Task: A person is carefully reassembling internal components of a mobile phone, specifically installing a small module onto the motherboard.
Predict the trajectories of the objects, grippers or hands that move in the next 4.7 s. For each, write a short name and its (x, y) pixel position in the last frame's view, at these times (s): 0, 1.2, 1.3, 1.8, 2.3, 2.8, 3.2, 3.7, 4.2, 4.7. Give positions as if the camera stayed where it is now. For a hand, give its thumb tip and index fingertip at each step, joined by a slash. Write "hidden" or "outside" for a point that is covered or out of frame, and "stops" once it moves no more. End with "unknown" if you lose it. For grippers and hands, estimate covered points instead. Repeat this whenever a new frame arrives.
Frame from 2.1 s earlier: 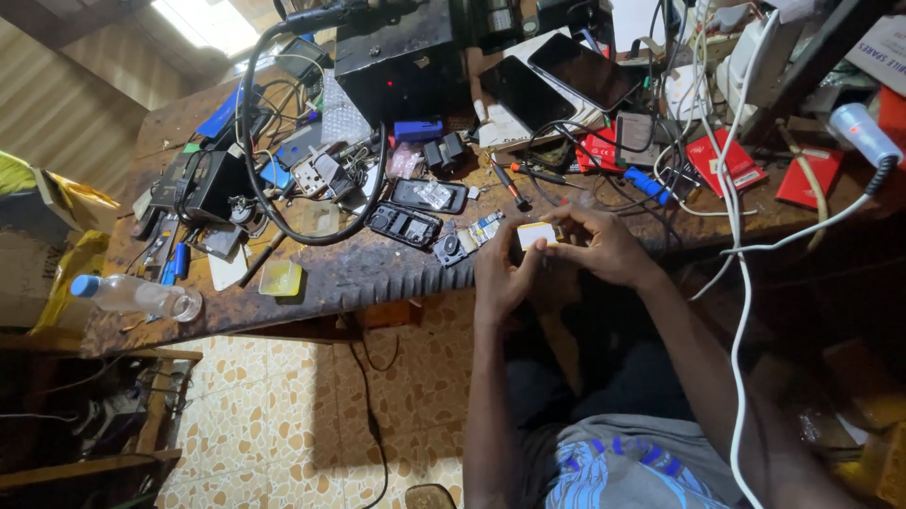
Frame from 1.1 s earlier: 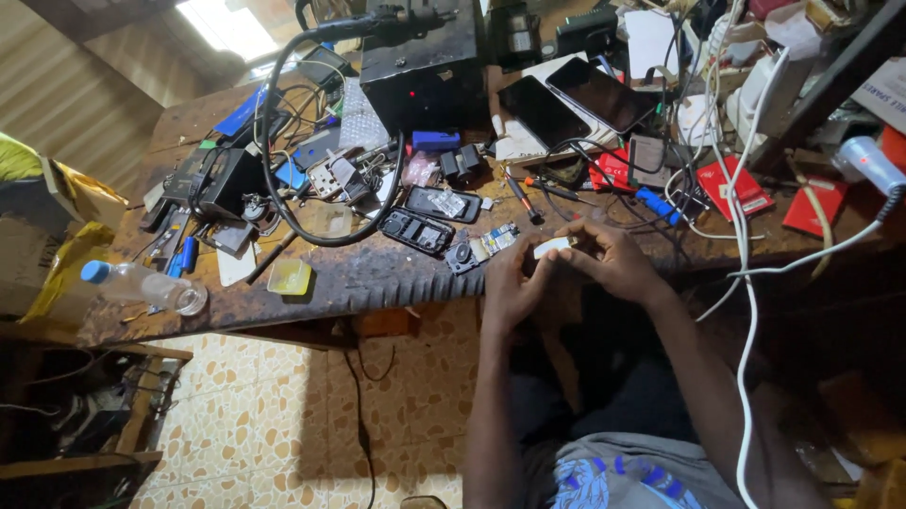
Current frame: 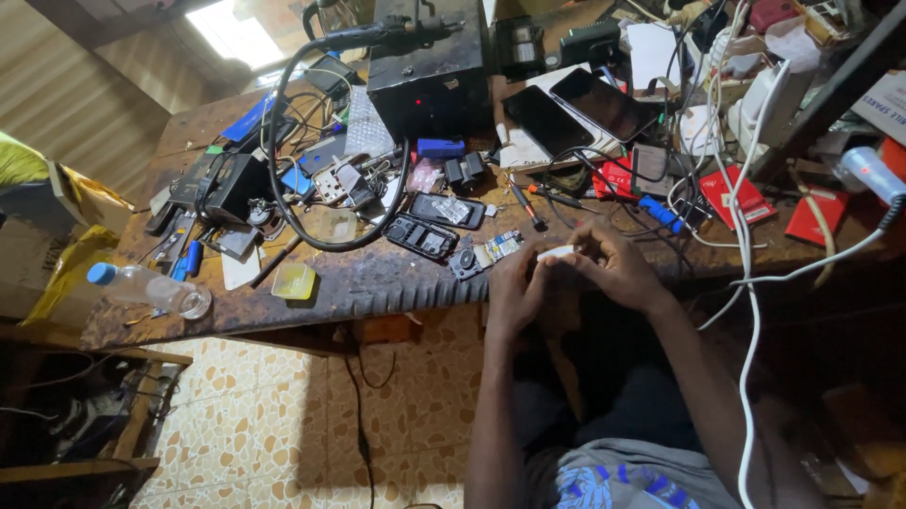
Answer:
small phone LCD screen: (556, 254) (557, 255) (555, 259) (481, 276) (373, 275) stops
left hand: (555, 255)/(551, 252) (564, 261)/(553, 246) (560, 260)/(550, 250) (493, 283)/(472, 260) (387, 273)/(361, 270) (384, 278)/(358, 272) (491, 280)/(481, 270) (533, 266)/(537, 245) (523, 266)/(530, 255) (522, 268)/(530, 256)
right hand: (563, 258)/(567, 243) (561, 267)/(560, 245) (563, 267)/(561, 248) (569, 255)/(568, 242) (567, 252)/(567, 243) (569, 248)/(567, 241) (557, 261)/(561, 249) (554, 256)/(555, 245) (557, 261)/(559, 250) (553, 254)/(545, 245)

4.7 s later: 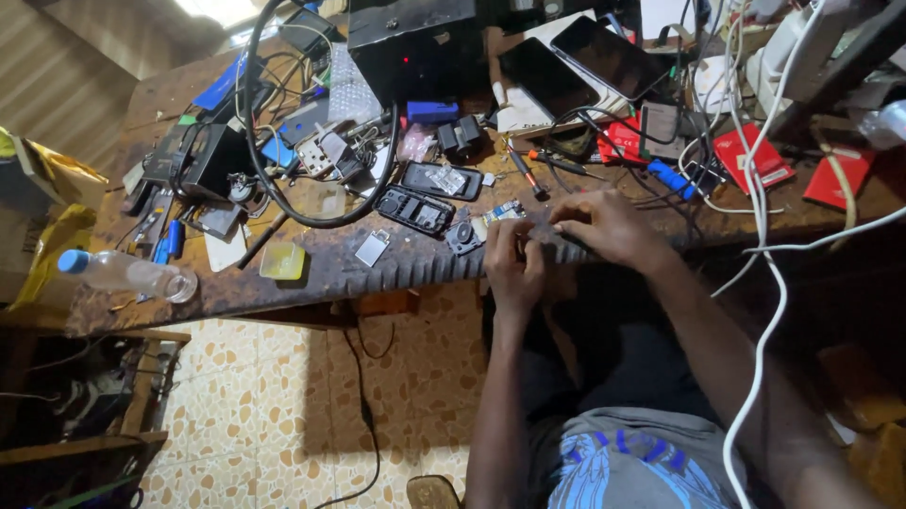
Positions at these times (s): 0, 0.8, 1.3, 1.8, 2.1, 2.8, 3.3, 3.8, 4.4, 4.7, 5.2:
right hand: (556, 226)/(549, 216) (552, 231)/(553, 220) (553, 232)/(560, 225) (569, 231)/(568, 222) (562, 230)/(560, 223) stops

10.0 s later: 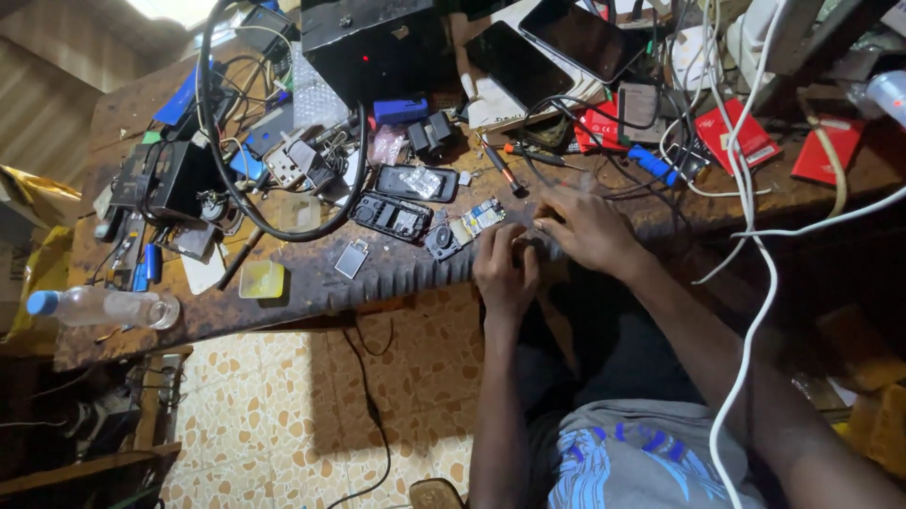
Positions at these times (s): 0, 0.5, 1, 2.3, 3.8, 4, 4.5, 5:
tiny round metal phone module: hidden hidden hidden hidden hidden hidden (551, 211) (555, 192)
left hand: (525, 241)/(525, 231) (526, 243)/(524, 231) (526, 244)/(524, 231) (527, 242)/(523, 232) (523, 243)/(525, 232) (524, 242)/(524, 232) (517, 246)/(520, 234) (508, 250)/(513, 239)
right hand: (539, 223)/(539, 209) (545, 229)/(535, 211) (538, 224)/(544, 215) (538, 223)/(544, 217) (535, 221)/(543, 214) (538, 218)/(544, 212) (552, 209)/(549, 203) (561, 197)/(559, 181)

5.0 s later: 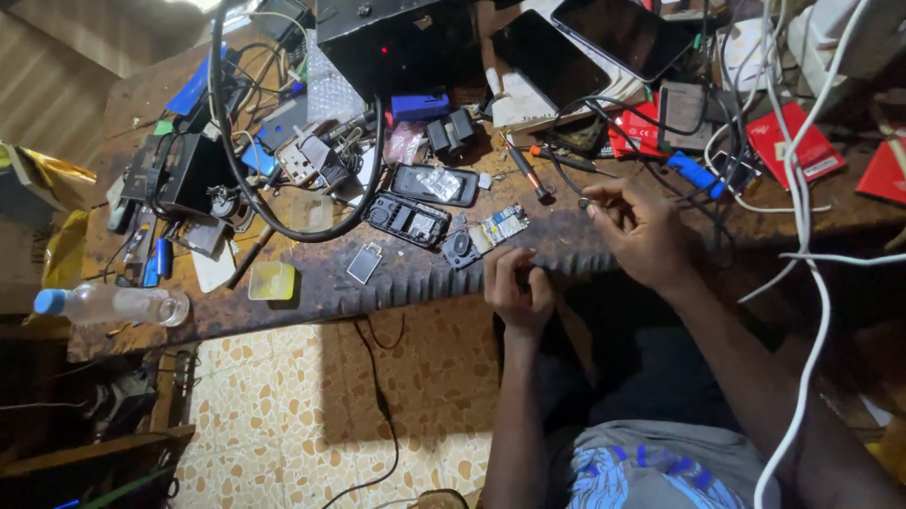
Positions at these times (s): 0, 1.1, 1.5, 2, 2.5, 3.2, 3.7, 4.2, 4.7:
tiny round metal phone module: (583, 202) hidden hidden hidden (597, 218) (586, 223) hidden hidden hidden
left hand: (529, 264)/(535, 253) (529, 262)/(538, 254) (529, 262)/(538, 256) (531, 263)/(540, 257) (530, 263)/(538, 257) (536, 264)/(542, 243) (548, 271)/(551, 241) (553, 262)/(549, 264) (546, 263)/(549, 269)
right hand: (590, 208)/(589, 191) (566, 234)/(564, 231) (568, 233)/(560, 226) (565, 235)/(562, 229) (603, 217)/(597, 212) (584, 224)/(581, 212) (591, 223)/(586, 212) (586, 223)/(593, 218) (576, 229)/(588, 234)

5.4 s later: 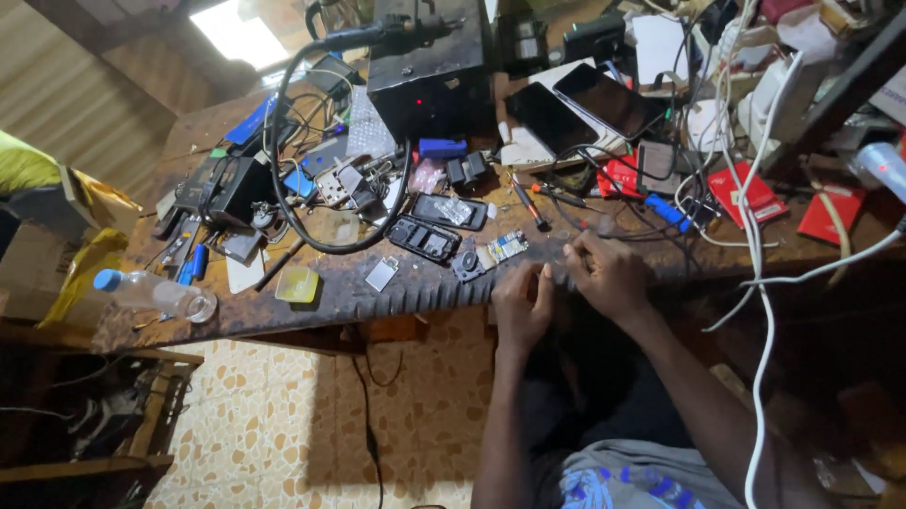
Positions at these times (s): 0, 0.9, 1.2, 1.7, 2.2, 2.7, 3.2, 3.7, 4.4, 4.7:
left hand: (547, 267)/(549, 274) (549, 267)/(549, 273) (549, 267)/(551, 275) (550, 267)/(552, 274) (550, 268)/(552, 273) (551, 269)/(551, 277) (550, 269)/(550, 276) (549, 270)/(551, 275) (551, 269)/(553, 274) (548, 265)/(545, 253)
right hand: (565, 247)/(580, 259) (566, 248)/(580, 260) (566, 249)/(583, 263) (567, 248)/(580, 261) (565, 249)/(580, 261) (563, 250)/(572, 255) (560, 256)/(565, 258) (563, 251)/(566, 251) (564, 252)/(567, 246) (564, 254)/(568, 254)

